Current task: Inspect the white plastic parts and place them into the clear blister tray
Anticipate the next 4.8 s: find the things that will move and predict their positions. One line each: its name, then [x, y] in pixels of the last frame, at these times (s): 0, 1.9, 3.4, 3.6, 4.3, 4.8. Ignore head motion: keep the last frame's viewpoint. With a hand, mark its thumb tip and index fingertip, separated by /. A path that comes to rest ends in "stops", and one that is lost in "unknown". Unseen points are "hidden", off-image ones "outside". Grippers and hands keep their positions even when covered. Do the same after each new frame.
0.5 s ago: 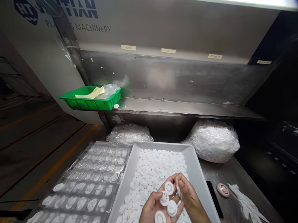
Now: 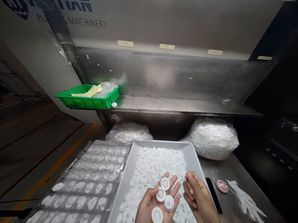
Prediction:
first handful of white plastic wheels: [163, 199] [166, 202] [169, 202] [169, 201] [170, 201] [164, 197]
left hand: [158, 189]/[168, 174] [161, 187]/[165, 174] [166, 190]/[169, 173] [167, 190]/[169, 174] [167, 189]/[169, 176] [161, 185]/[164, 173]

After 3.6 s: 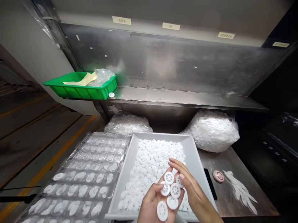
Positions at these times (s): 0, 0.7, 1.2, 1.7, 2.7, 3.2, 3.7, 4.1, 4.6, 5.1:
first handful of white plastic wheels: [169, 193] [171, 194] [165, 190] [166, 194] [166, 194] [167, 194] [164, 190] stops
left hand: [168, 184]/[170, 166] [168, 182]/[169, 169] [162, 179]/[165, 166] [163, 182]/[169, 167] [162, 183]/[165, 167] [162, 184]/[166, 170] [161, 184]/[161, 166] [160, 183]/[160, 165] [159, 187]/[160, 167] [159, 187]/[163, 167]
right hand: [180, 174]/[170, 164] [176, 174]/[178, 177] [178, 185]/[177, 170] [173, 182]/[171, 174] [176, 188]/[176, 179] [179, 179]/[180, 182] [173, 211]/[169, 204] [180, 204]/[173, 201] [179, 207]/[174, 206] [167, 222]/outside

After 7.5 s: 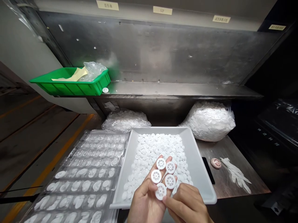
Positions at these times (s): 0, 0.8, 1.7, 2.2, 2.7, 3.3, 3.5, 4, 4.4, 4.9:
first handful of white plastic wheels: [164, 177] [166, 177] [167, 175] [162, 172] [160, 172] [164, 174] [165, 173] [174, 168] [173, 171] [174, 174]
single white plastic wheel: hidden hidden [195, 170] [197, 145] hidden hidden hidden hidden hidden hidden
left hand: [159, 181]/[160, 156] [157, 181]/[165, 156] [158, 177]/[164, 155] [159, 183]/[160, 154] [156, 183]/[157, 156] [158, 184]/[161, 155] [159, 183]/[162, 155] [184, 172]/[177, 150] [155, 162]/[147, 148] [152, 165]/[162, 155]
right hand: [169, 199]/[163, 201] [171, 202]/[165, 200] [194, 169]/[193, 169] [199, 140]/[197, 138] [203, 118]/[205, 114] [191, 157]/[182, 145] [191, 161]/[181, 149] [180, 151]/[167, 140] [181, 153]/[166, 140] [186, 155]/[167, 141]

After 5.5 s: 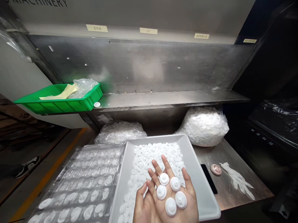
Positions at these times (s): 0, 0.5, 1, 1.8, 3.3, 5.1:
first handful of white plastic wheels: [171, 193] [172, 191] [167, 193] [157, 196] [160, 198] hidden
left hand: [150, 182]/[161, 169] [152, 181]/[160, 175] unknown
right hand: [184, 168]/[166, 157] [182, 170]/[165, 167] [147, 187]/[146, 171] [162, 192]/[160, 181] [172, 192]/[167, 181] [160, 202]/[158, 191]

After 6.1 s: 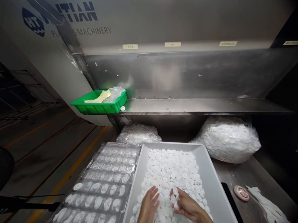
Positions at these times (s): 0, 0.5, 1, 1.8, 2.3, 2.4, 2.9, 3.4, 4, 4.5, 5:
second handful of white plastic wheels: [174, 198] [166, 185] [167, 190] [173, 203] [174, 210] [174, 210] [174, 212] [176, 213] [177, 220] [176, 218] [176, 217]
single white plastic wheel: hidden hidden hidden [195, 192] [191, 197] [190, 200] [190, 199] [191, 201] [195, 209] hidden hidden
left hand: [152, 186]/[155, 186] [164, 175]/[167, 168] [161, 179]/[167, 168] [164, 190]/[176, 177] [166, 195]/[178, 183] [167, 197]/[178, 183] [166, 195]/[176, 179] [169, 194]/[181, 180] [171, 197]/[189, 188] [167, 206]/[177, 184] [168, 206]/[178, 185]
right hand: [170, 195]/[168, 195] [177, 187]/[166, 174] [175, 202]/[169, 190] [192, 198]/[182, 184] [190, 201]/[184, 178] [190, 204]/[185, 179] [191, 208]/[184, 188] [190, 209]/[182, 188] [185, 212]/[178, 197] [187, 208]/[182, 193] [187, 205]/[184, 193]

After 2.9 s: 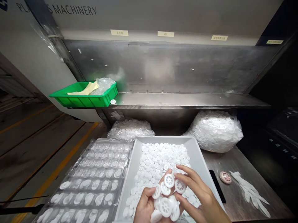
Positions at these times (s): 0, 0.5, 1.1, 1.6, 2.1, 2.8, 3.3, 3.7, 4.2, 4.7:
second handful of white plastic wheels: [165, 199] [167, 200] [168, 206] [167, 204] [167, 203] [166, 201] [165, 200] [168, 199] stops
single white plastic wheel: [180, 186] [181, 188] [185, 194] hidden hidden hidden hidden [199, 190] stops
left hand: [158, 185]/[168, 170] [161, 184]/[173, 170] [163, 186]/[180, 176] [159, 194]/[169, 174] [159, 195]/[170, 175] [154, 187]/[173, 175] [153, 184]/[168, 172] [158, 188]/[173, 174] [162, 190]/[175, 173] [161, 190]/[173, 173]
right hand: [181, 194]/[175, 177] [180, 195]/[173, 177] [176, 198]/[169, 185] [178, 194]/[173, 181] [178, 192]/[175, 180] [186, 191]/[187, 188] unknown

